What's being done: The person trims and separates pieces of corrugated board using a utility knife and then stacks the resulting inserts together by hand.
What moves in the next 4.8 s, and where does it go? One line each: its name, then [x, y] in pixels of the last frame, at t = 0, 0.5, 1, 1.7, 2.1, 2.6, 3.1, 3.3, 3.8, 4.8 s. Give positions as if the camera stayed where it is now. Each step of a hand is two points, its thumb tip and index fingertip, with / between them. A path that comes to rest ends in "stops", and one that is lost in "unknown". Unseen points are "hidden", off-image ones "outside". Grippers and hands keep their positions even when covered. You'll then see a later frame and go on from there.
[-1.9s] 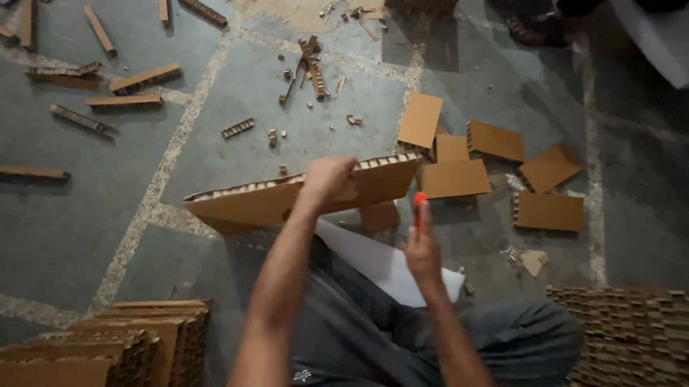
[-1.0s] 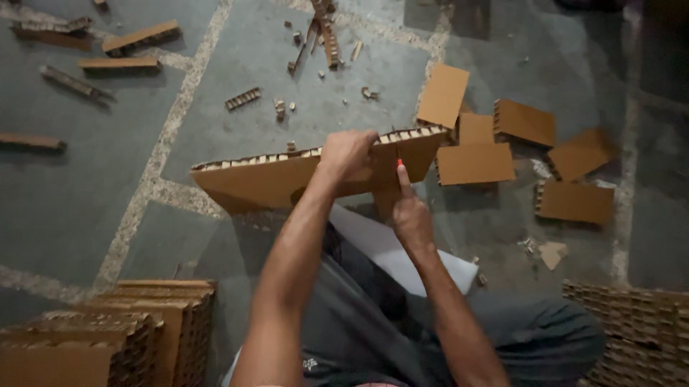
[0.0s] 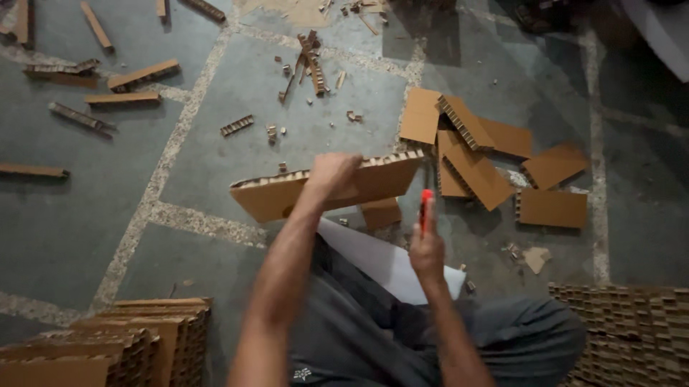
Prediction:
red utility knife: [426, 206] [389, 194] [388, 188] [438, 217] [413, 211] [393, 194] [393, 184] [389, 206] [431, 214] [395, 193]
honeycomb cardboard panel: [326, 188] [328, 187] [330, 186] [307, 191] [365, 181] [363, 180] [363, 179] [362, 179] [344, 186] [384, 182]
cardboard insert: hidden hidden hidden hidden hidden hidden hidden hidden [459, 158] [491, 170]
left hand: [353, 180]/[350, 170] [359, 174]/[356, 166] [356, 175]/[357, 164] [323, 185]/[322, 172] [358, 175]/[359, 167] [364, 172]/[361, 163] [357, 172]/[361, 163] [358, 171]/[359, 164] [365, 173]/[362, 164] [364, 173]/[363, 163]
right hand: [417, 226]/[433, 198] [387, 218]/[392, 188] [382, 212]/[387, 183] [425, 232]/[439, 209] [408, 227]/[425, 200] [390, 218]/[398, 187] [389, 207]/[394, 175] [385, 225]/[387, 195] [421, 230]/[435, 205] [392, 216]/[399, 185]

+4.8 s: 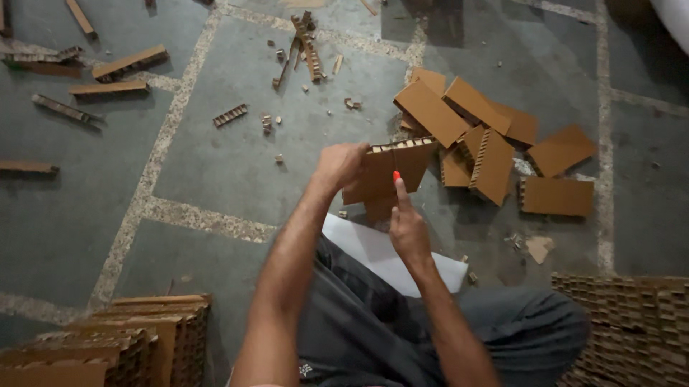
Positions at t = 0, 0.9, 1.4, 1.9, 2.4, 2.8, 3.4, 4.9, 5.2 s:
red utility knife: [397, 182] [405, 207] [399, 244] [412, 251] stops
honeycomb cardboard panel: [385, 172] [369, 164] [367, 179] [367, 200] [337, 151] [332, 145] [325, 138] [359, 153] [335, 145]
cardboard insert: [378, 209] [378, 209] [378, 209] [378, 209] [351, 157] [267, 145] [244, 165] stops
cardboard insert: hidden [404, 137] [404, 137] [404, 137] [404, 137] [404, 137] [378, 135] [369, 118] [403, 139]
left hand: [365, 163]/[363, 152] [361, 158]/[358, 142] [345, 179]/[332, 161] [346, 176]/[345, 168] [323, 133]/[323, 134] [306, 135]/[303, 127] [310, 130]/[298, 122] [342, 141]/[348, 143] [331, 132]/[325, 132]
right hand: [394, 208]/[401, 176] [400, 224]/[405, 202] [407, 261]/[406, 252] [401, 227]/[414, 211] [380, 199]/[399, 183] [331, 191]/[337, 181] [381, 149]/[402, 141] [379, 134]/[386, 130] [401, 140]/[403, 136]

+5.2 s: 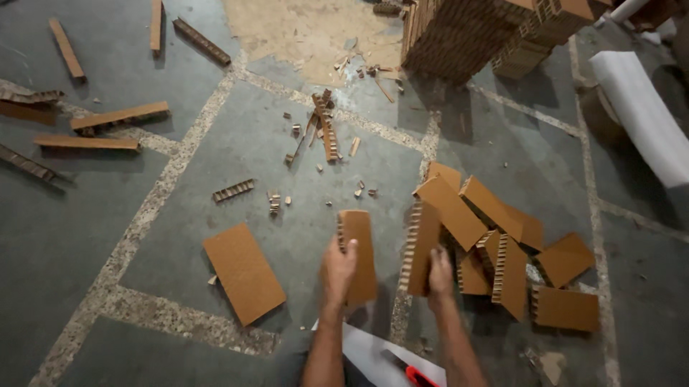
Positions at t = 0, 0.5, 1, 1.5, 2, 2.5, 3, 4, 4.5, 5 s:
honeycomb cardboard panel: [356, 256] [372, 241] [372, 241] [372, 241] [364, 235] [358, 249] [361, 251] [364, 243] [346, 242] [351, 238]
cardboard insert: [420, 247] [383, 236] [383, 241] [384, 238] [374, 229] [368, 243] [371, 244] [375, 236] [355, 240] [359, 240]
cardboard insert: [452, 211] [452, 211] [452, 211] [436, 193] [438, 219] [376, 266] [378, 266] [384, 258] [359, 258] [360, 257]
cardboard insert: [510, 275] [513, 284] [507, 272] [490, 261] [470, 248] [470, 248] [470, 248] [445, 268] [393, 255] [405, 256]
cardboard insert: [473, 276] [473, 276] [473, 276] [473, 276] [473, 276] [473, 276] [495, 291] [458, 276] [385, 263] [385, 267]
cardboard insert: [566, 309] [566, 309] [566, 309] [566, 309] [566, 309] [566, 309] [566, 309] [566, 309] [566, 309] [585, 317]
left hand: [355, 242]/[345, 238] [373, 268]/[366, 229] [368, 267]/[359, 234] [372, 268]/[359, 236] [376, 254]/[354, 230] [388, 276]/[364, 233] [389, 273]/[366, 233] [394, 267]/[368, 230] [400, 276]/[372, 236] [395, 271]/[374, 234]
right hand: [423, 252]/[422, 246] [473, 254]/[496, 241] [472, 285]/[517, 268] [433, 223]/[459, 189] [429, 251]/[437, 247] [434, 301]/[441, 277] [504, 322]/[507, 278] [465, 278]/[456, 273] [406, 286]/[405, 277] [574, 302]/[578, 320]

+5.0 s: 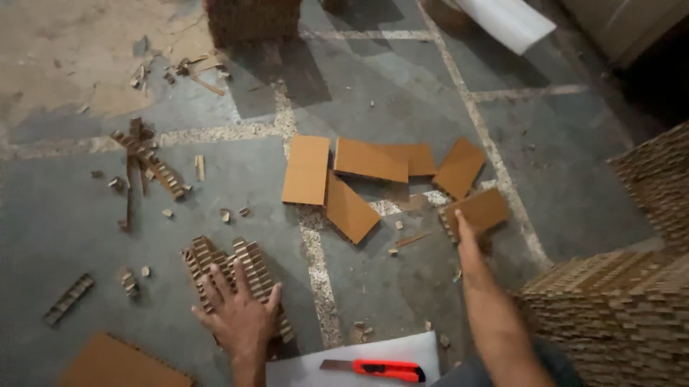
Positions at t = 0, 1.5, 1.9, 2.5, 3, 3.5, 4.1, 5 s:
honeycomb cardboard panel: [207, 282] [207, 291] [204, 290] [190, 295] [199, 291] [194, 292] [195, 297] [195, 289]
cardboard insert: [219, 277] [219, 280] [212, 281] [201, 287] [210, 283] stops
cardboard insert: [237, 288] [239, 293] [231, 295] [217, 303] [224, 295] [224, 295] [231, 296] [230, 291]
cardboard insert: [254, 285] [255, 285] [248, 287] [233, 293] [240, 284] [241, 283] [245, 286] [250, 281]
cardboard insert: [266, 285] [266, 277] [246, 295] [219, 310] [230, 288] [240, 284] [253, 282] [260, 280]
cardboard insert: [477, 213] [357, 182] [351, 190] [274, 275] [272, 278] [274, 280] [275, 287] [275, 275]
cardboard insert: [459, 168] [355, 163] [357, 180] [285, 268] [283, 274] [285, 275] [285, 281] [286, 271]
cardboard insert: [371, 160] [354, 149] [364, 171] [296, 261] [295, 269] [297, 269] [296, 276] [296, 266]
cardboard insert: [306, 170] [306, 170] [306, 170] [306, 170] [288, 168] [331, 200] [380, 176] [346, 210]
cardboard insert: [350, 209] [350, 209] [350, 209] [350, 209] [350, 209] [347, 218] [379, 164] [354, 202]
cardboard insert: [417, 160] [417, 160] [417, 160] [417, 160] [417, 160] [417, 160] [375, 148] [360, 195]
left hand: [276, 285]/[235, 261] [280, 289]/[237, 265] [278, 284]/[233, 261] [282, 286]/[229, 262] [287, 287]/[237, 262] [287, 286]/[235, 262] [289, 292]/[235, 268] [288, 286]/[239, 264]
right hand: [463, 205]/[474, 218] [381, 185]/[377, 142] [378, 215]/[383, 172] [316, 272]/[311, 261] [291, 183]/[325, 165] [346, 205]/[359, 188] [391, 174]/[385, 143] [368, 234]/[377, 204]

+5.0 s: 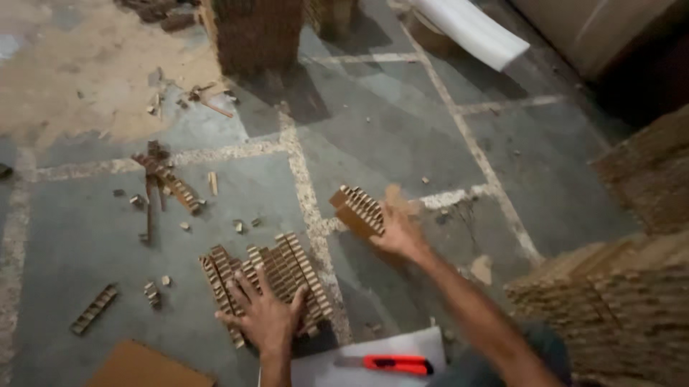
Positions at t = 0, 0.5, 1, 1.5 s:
honeycomb cardboard panel: [219, 292] [227, 284] [224, 276] [233, 270]
cardboard insert: [231, 287] [239, 280] [238, 273] [245, 269]
cardboard insert: [299, 277] [314, 279] stops
cardboard insert: [309, 273] [325, 276] stops
cardboard insert: [355, 218] [332, 277] stops
cardboard insert: [362, 211] [341, 273] stops
cardboard insert: [368, 204] [351, 269] stops
thin cardboard scrap: [413, 247] [413, 247] [413, 247] [307, 223]
left hand: [303, 290]/[258, 269] [286, 287]/[245, 272] [276, 286]/[237, 271] [272, 285]/[228, 272]
right hand: [374, 242]/[382, 214] [362, 270]/[363, 261] [471, 250]/[496, 254] [401, 221]/[405, 213]

